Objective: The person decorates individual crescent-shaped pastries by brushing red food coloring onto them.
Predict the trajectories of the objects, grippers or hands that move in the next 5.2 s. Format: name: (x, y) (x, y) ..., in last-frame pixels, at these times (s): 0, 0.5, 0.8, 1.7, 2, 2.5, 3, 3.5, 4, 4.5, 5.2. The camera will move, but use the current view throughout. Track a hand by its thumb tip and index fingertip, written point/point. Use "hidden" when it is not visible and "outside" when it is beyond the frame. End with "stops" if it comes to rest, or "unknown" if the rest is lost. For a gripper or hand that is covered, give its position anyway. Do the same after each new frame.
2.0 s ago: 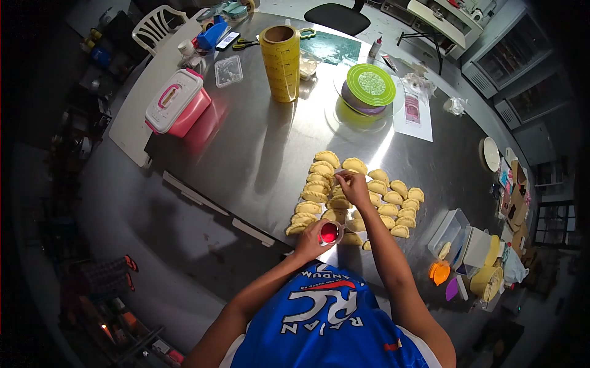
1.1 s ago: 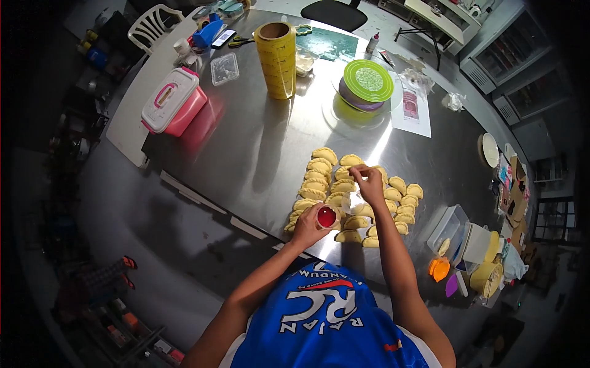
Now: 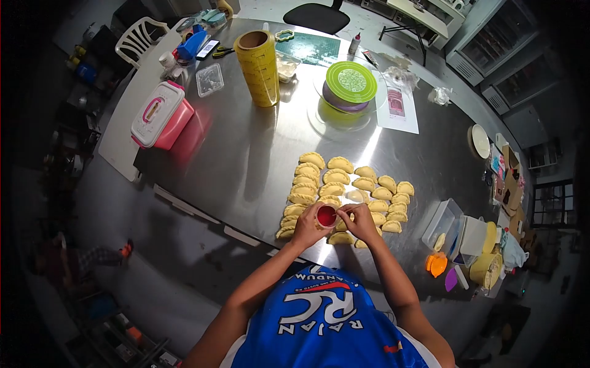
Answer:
small plastic cup of red coloring: (326, 216) (324, 224) (319, 233) (296, 255) (287, 263) (278, 275) (273, 264) (251, 216) (249, 205) stops
red-tipped wooden skewer: (342, 213) (344, 153) (331, 153) (321, 177) (315, 183) (312, 217) (329, 260) (396, 282) (404, 306) (406, 293) (413, 291)
left hand: (332, 226)/(323, 204) (330, 235)/(319, 212) (325, 241)/(315, 221) (304, 263)/(291, 243) (295, 272)/(282, 253) (284, 283)/(274, 264) (278, 272)/(269, 253) (259, 223)/(245, 207) (256, 211)/(241, 196) (257, 213)/(240, 196) (242, 226)/(217, 211)
right hand: (340, 212)/(341, 213) (338, 152)/(336, 157) (327, 152)/(327, 154) (314, 180)/(316, 180) (307, 187)/(309, 188) (303, 217)/(304, 217) (327, 258)/(322, 256) (397, 279)/(393, 270) (392, 318)/(408, 292) (393, 305)/(397, 289) (404, 297)/(409, 297)

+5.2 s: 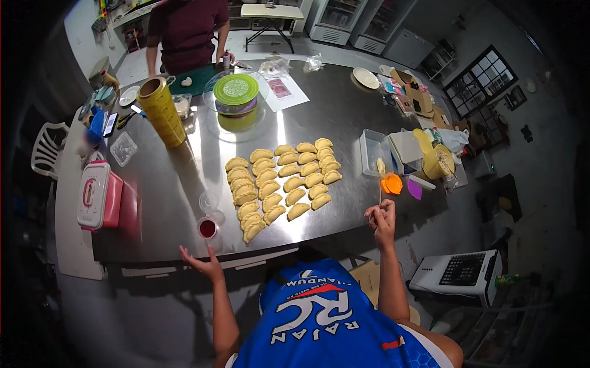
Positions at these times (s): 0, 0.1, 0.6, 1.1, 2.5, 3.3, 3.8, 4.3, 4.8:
red-tipped wooden skewer: (380, 198) (381, 197) (405, 194) (408, 183) (400, 175) (442, 147) (441, 148) (441, 151) (446, 151)
crescent-shaped pastry: (381, 167) (381, 167) (381, 167) (381, 167) (380, 160) (415, 157) (426, 157) stops
left hand: (211, 246)/(183, 245) (213, 248)/(188, 247) (329, 212)/(327, 205) (385, 163)/(374, 158) (379, 159)/(374, 157) (404, 145)/(414, 148) (415, 145)/(425, 151) stops
right hand: (377, 207)/(381, 205) (378, 208)/(382, 204) (404, 200)/(395, 201) (410, 181)/(405, 183) (400, 172)/(398, 173) (440, 147)/(438, 147) (437, 149)/(436, 147) (438, 152)/(437, 152) (443, 152)/(441, 150)

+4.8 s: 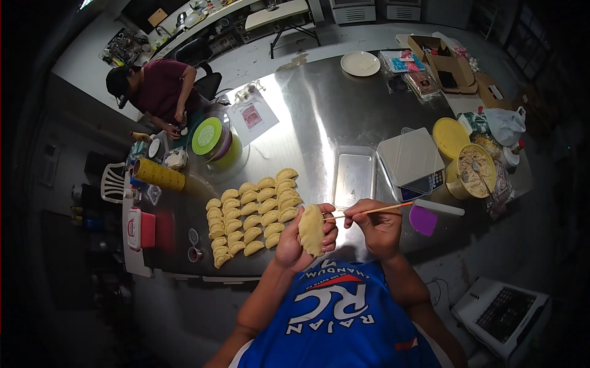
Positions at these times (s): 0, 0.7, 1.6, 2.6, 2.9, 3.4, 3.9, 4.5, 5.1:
red-tipped wooden skewer: (369, 212) (363, 216) (380, 233) (358, 233) (364, 229) (433, 225) (430, 244) (425, 242) (422, 241)
crescent-shaped pastry: (311, 230) (318, 231) (303, 226) (307, 226) (312, 226) (348, 187) (364, 195) (363, 199) (359, 199)
left hand: (300, 205)/(331, 208) (306, 208)/(338, 211) (292, 203)/(320, 202) (294, 203)/(323, 203) (299, 202)/(327, 202) (342, 175)/(349, 178) (366, 190)/(358, 190) (362, 196)/(355, 191) (354, 194)/(348, 188)
right hand: (352, 216)/(347, 214) (341, 224)/(343, 219) (360, 237)/(361, 233) (333, 241)/(340, 234) (342, 234)/(351, 231) (427, 221)/(426, 228) (425, 238)/(423, 246) (419, 237)/(418, 245) (417, 238)/(414, 241)

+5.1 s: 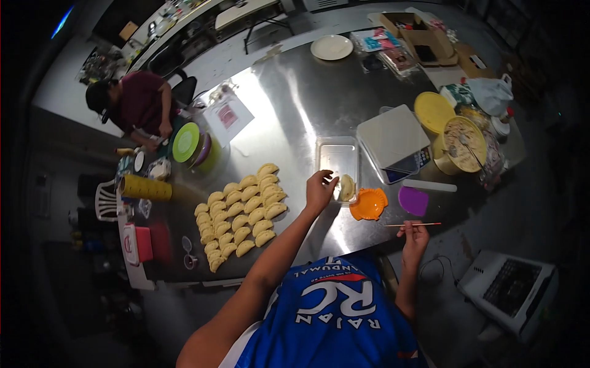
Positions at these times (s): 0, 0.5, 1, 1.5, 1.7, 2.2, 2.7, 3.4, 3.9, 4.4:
red-tipped wooden skewer: (412, 224) (386, 203) (375, 204) (359, 203) (350, 204) (341, 202) (328, 198) (316, 213) (318, 217) (324, 223)
crescent-shaped pastry: (275, 210) (275, 210) (278, 210) (282, 213) (285, 214) (294, 211) (299, 213) (302, 213) (303, 212) (308, 208)
left hand: (336, 182)/(329, 176) (275, 218)/(261, 213) (278, 218)/(265, 212) (283, 220)/(275, 214) (286, 219)/(278, 212) (291, 216)/(295, 208) (283, 215)/(296, 210) (285, 215)/(300, 210) (287, 215)/(301, 209) (288, 211)/(304, 206)
right hand: (407, 221)/(404, 225) (378, 202)/(376, 206) (366, 204)/(367, 208) (351, 203)/(352, 207) (343, 204)/(345, 207) (335, 202)/(335, 205) (314, 202)/(314, 203) (305, 217)/(305, 213) (303, 221)/(306, 217) (305, 227)/(305, 222)

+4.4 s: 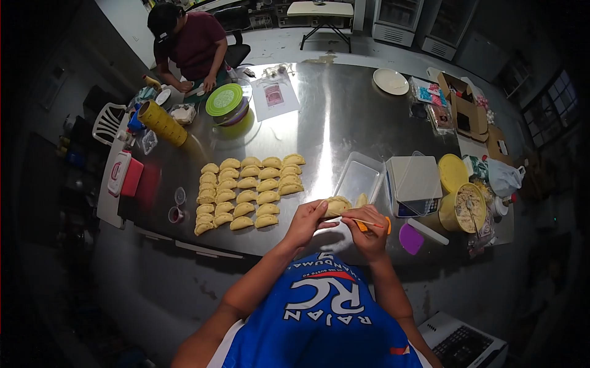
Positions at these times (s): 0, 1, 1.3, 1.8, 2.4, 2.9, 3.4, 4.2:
red-tipped wooden skewer: (362, 222) (350, 224) (372, 221) (407, 210) (362, 210) (362, 211) (383, 206) (362, 205)
crescent-shaped pastry: (336, 207) (336, 209) (336, 210) (314, 211) (312, 220) (314, 220) (316, 224) (322, 230)
left hand: (325, 201)/(337, 204) (330, 207)/(339, 205) (331, 208)/(339, 202) (300, 192)/(318, 194) (300, 192)/(316, 204) (303, 192)/(319, 204) (306, 195)/(321, 209) (315, 198)/(329, 215)
right hand: (343, 220)/(346, 215) (334, 222)/(342, 220) (352, 221)/(353, 217) (407, 208)/(398, 205) (350, 213)/(342, 212) (348, 215)/(343, 213) (369, 207)/(364, 206) (346, 210)/(344, 209)

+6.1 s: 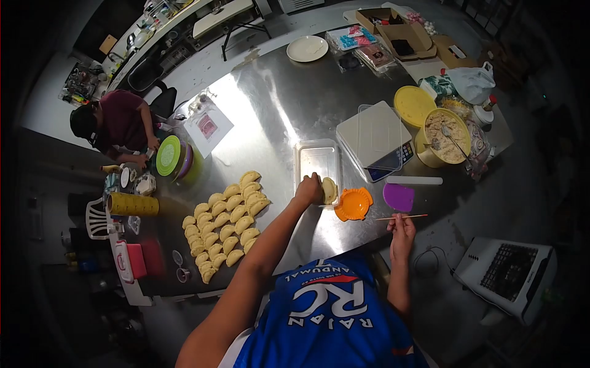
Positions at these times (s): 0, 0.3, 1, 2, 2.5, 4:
red-tipped wooden skewer: (402, 217) (401, 218) (399, 219) (389, 224) stops
left hand: (321, 180)/(315, 179) (323, 179)/(317, 172) (328, 190)/(328, 180) (325, 197)/(334, 191) (320, 191)/(329, 180) (315, 193)/(319, 189)

